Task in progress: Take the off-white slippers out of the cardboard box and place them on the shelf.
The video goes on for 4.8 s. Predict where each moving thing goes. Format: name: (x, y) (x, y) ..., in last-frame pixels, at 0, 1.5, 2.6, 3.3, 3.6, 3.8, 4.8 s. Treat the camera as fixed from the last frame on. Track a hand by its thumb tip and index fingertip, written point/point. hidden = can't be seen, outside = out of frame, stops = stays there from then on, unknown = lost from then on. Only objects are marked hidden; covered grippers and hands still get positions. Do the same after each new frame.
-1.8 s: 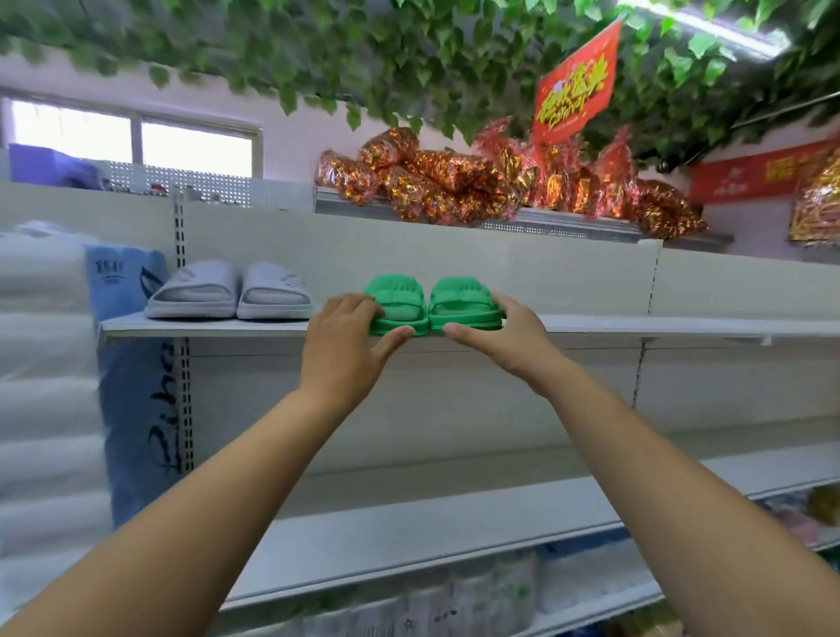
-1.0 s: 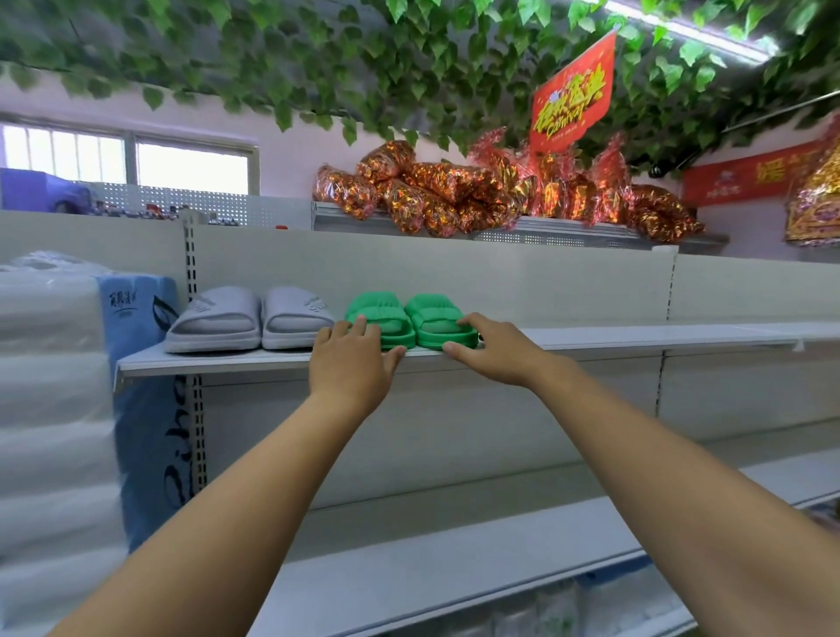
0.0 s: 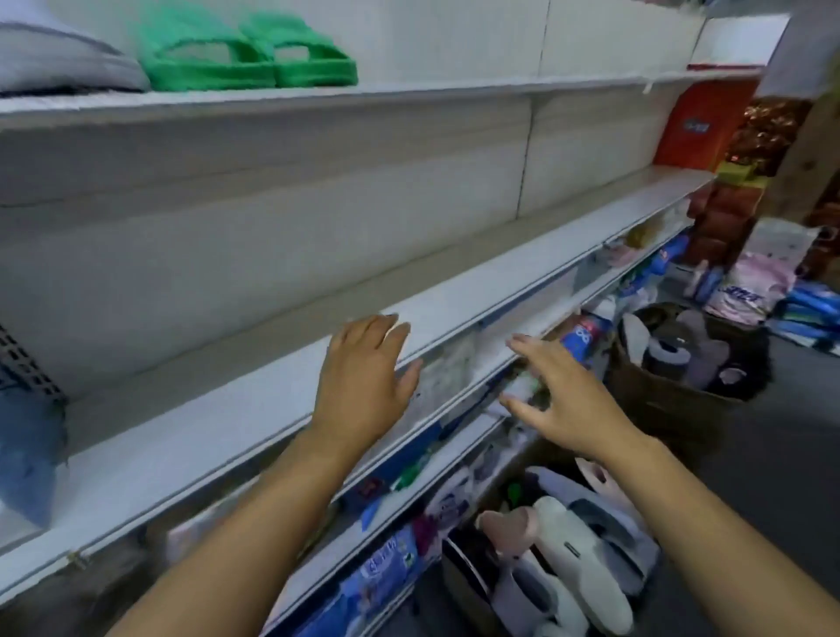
off-white slipper: (581, 562) (595, 532) (501, 553) (548, 538) (629, 552) (662, 583) (731, 471)
off-white slipper: (558, 607) (558, 607) (552, 594) (625, 495) (616, 461) (602, 486) (613, 425)
left hand: (415, 364)/(401, 333) (582, 543)/(555, 545) (513, 609)/(517, 604) (537, 560)/(512, 554) (588, 549)/(590, 533) (619, 576)/(614, 562) (645, 527)/(654, 509)
right hand: (503, 398)/(508, 338) (610, 528)/(609, 538) (578, 606)/(566, 583) (641, 487)/(633, 486) (653, 439)/(637, 444) (642, 453)/(627, 464) (723, 526)/(696, 463)

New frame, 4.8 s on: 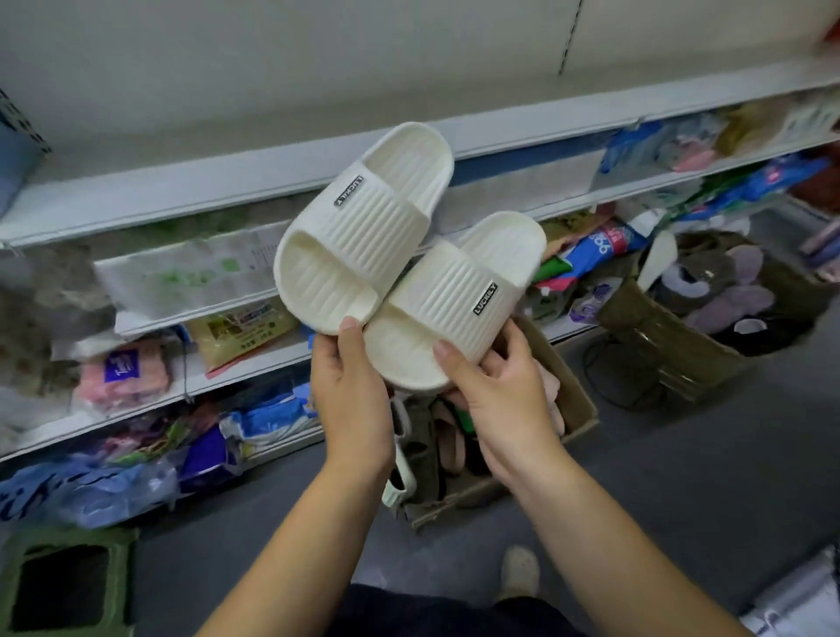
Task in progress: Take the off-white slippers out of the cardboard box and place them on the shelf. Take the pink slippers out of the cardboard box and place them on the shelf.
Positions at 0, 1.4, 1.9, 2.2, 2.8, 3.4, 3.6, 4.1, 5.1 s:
off-white slipper: (455, 299) outside outside outside outside hidden hidden hidden hidden
off-white slipper: (364, 230) outside outside outside outside hidden hidden hidden hidden
pink slipper: (416, 351) (416, 351) (416, 351) (416, 351) (416, 351) (416, 351) (416, 351) (416, 351) (476, 354)
left hand: (347, 319)/(360, 307) outside outside outside outside (372, 218)/(345, 199) (377, 330)/(350, 324) (413, 427)/(393, 431) (452, 349)/(418, 379)
right hand: (436, 350)/(478, 311) outside outside outside outside (431, 203)/(433, 174) (446, 318)/(444, 296) (424, 356)/(432, 371) (520, 391)/(513, 400)

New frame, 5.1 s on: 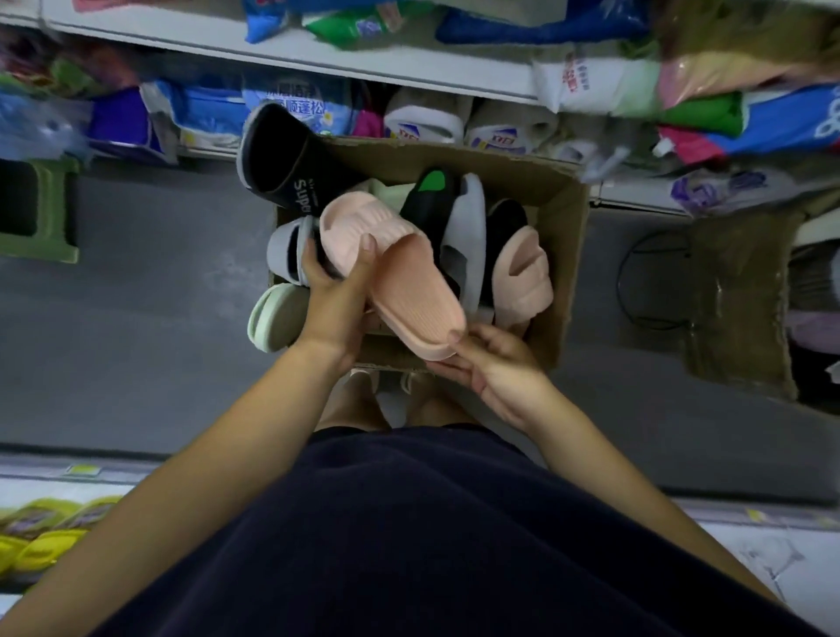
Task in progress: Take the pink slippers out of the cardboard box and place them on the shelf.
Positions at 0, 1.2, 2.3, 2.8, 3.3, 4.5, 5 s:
pink slipper: (392, 273) (369, 343) (232, 329) (225, 348) (260, 391) (619, 465) outside
pink slipper: (367, 285) (367, 285) (367, 285) (386, 288) (404, 335) (795, 500) outside
pink slipper: (521, 278) (527, 283) (427, 256) (427, 256) hidden hidden hidden
left hand: (373, 230)/(323, 228) (366, 307)/(316, 301) (285, 307)/(236, 305) (275, 310)/(225, 310) (286, 327)/(240, 321) (612, 336)/(555, 260) outside
right hand: (449, 338)/(442, 330) (534, 257)/(520, 275) (380, 266)/(394, 237) (401, 258)/(411, 255) (438, 293)/(438, 287) (813, 401)/outside outside

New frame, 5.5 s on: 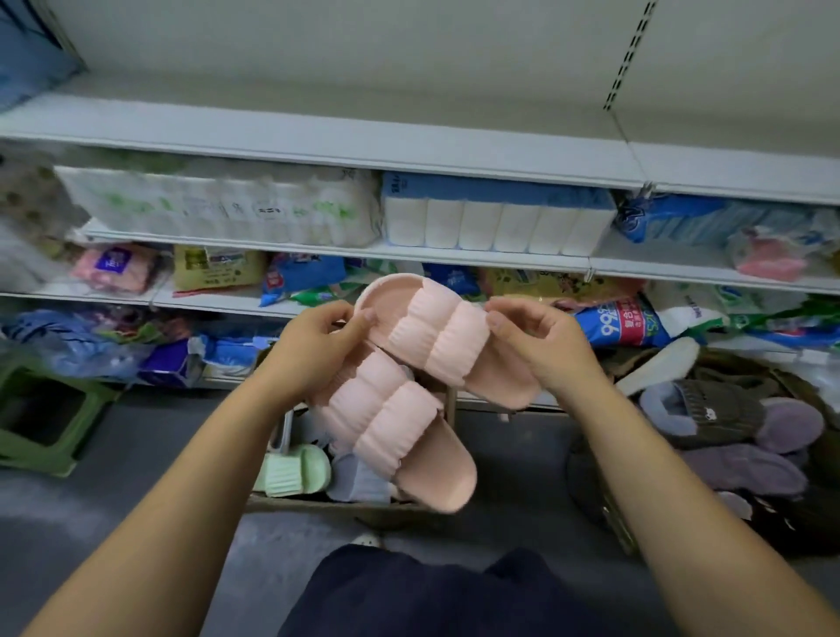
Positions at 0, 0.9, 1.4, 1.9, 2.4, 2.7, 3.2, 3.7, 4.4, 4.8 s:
pink slipper: (390, 423) (402, 55) outside outside outside outside stops
pink slipper: (446, 339) outside outside outside outside outside outside outside stops
left hand: (373, 309)/(367, 336) (293, 62)/(308, 77) outside outside outside outside outside outside outside outside
right hand: (489, 321)/(489, 304) (393, 56)/(459, 69) outside outside outside outside outside outside outside outside

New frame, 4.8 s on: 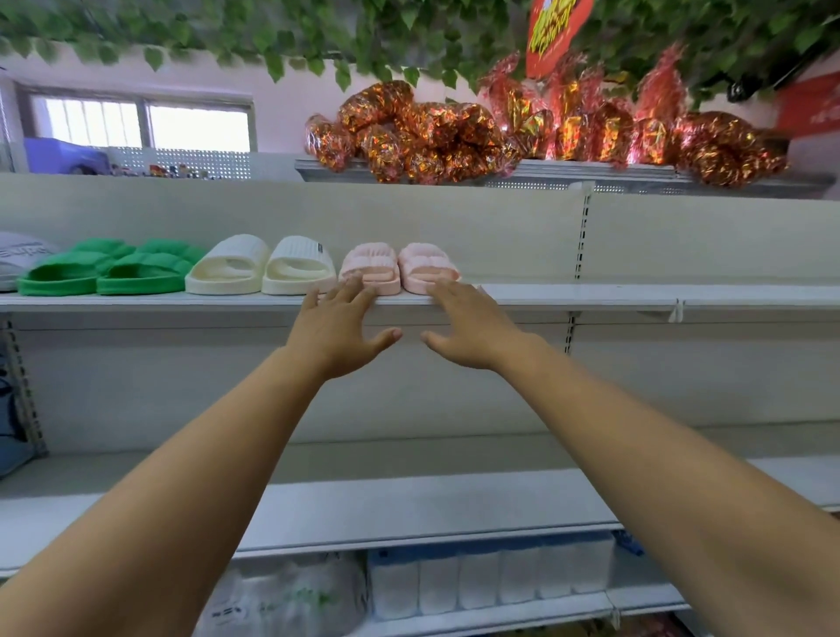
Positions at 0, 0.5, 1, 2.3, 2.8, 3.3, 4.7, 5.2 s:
left hand: (401, 327)/(378, 282) (319, 595)/(303, 527) outside outside outside outside outside outside
right hand: (421, 334)/(425, 285) (392, 559)/(411, 487) outside outside outside outside outside outside

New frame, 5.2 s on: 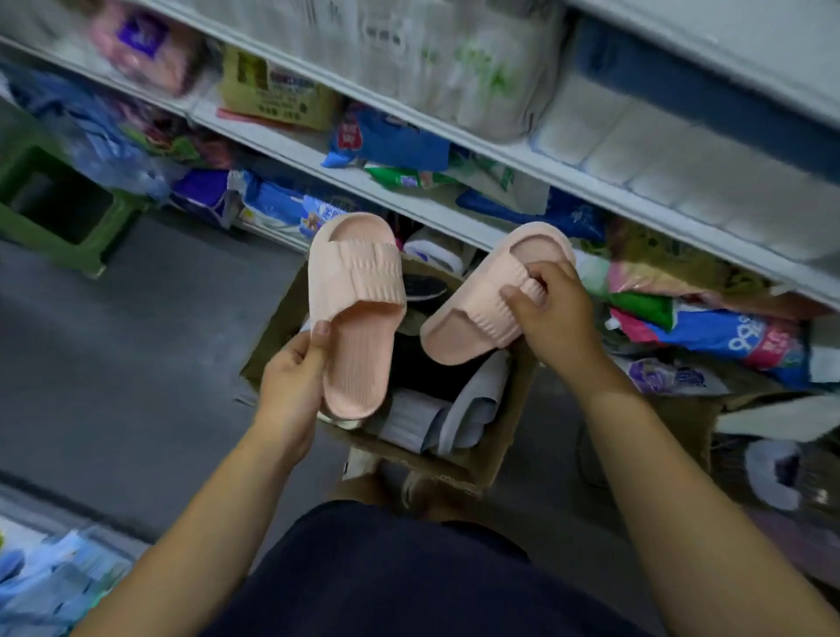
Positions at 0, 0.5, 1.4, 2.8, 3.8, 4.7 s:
pink slipper: (357, 310) (492, 309) outside hidden hidden hidden
pink slipper: (497, 294) (532, 415) outside hidden hidden hidden
left hand: (321, 319)/(340, 335) (431, 311)/(459, 321) outside unknown
right hand: (503, 290)/(514, 280) (593, 347)/(627, 270) outside unknown

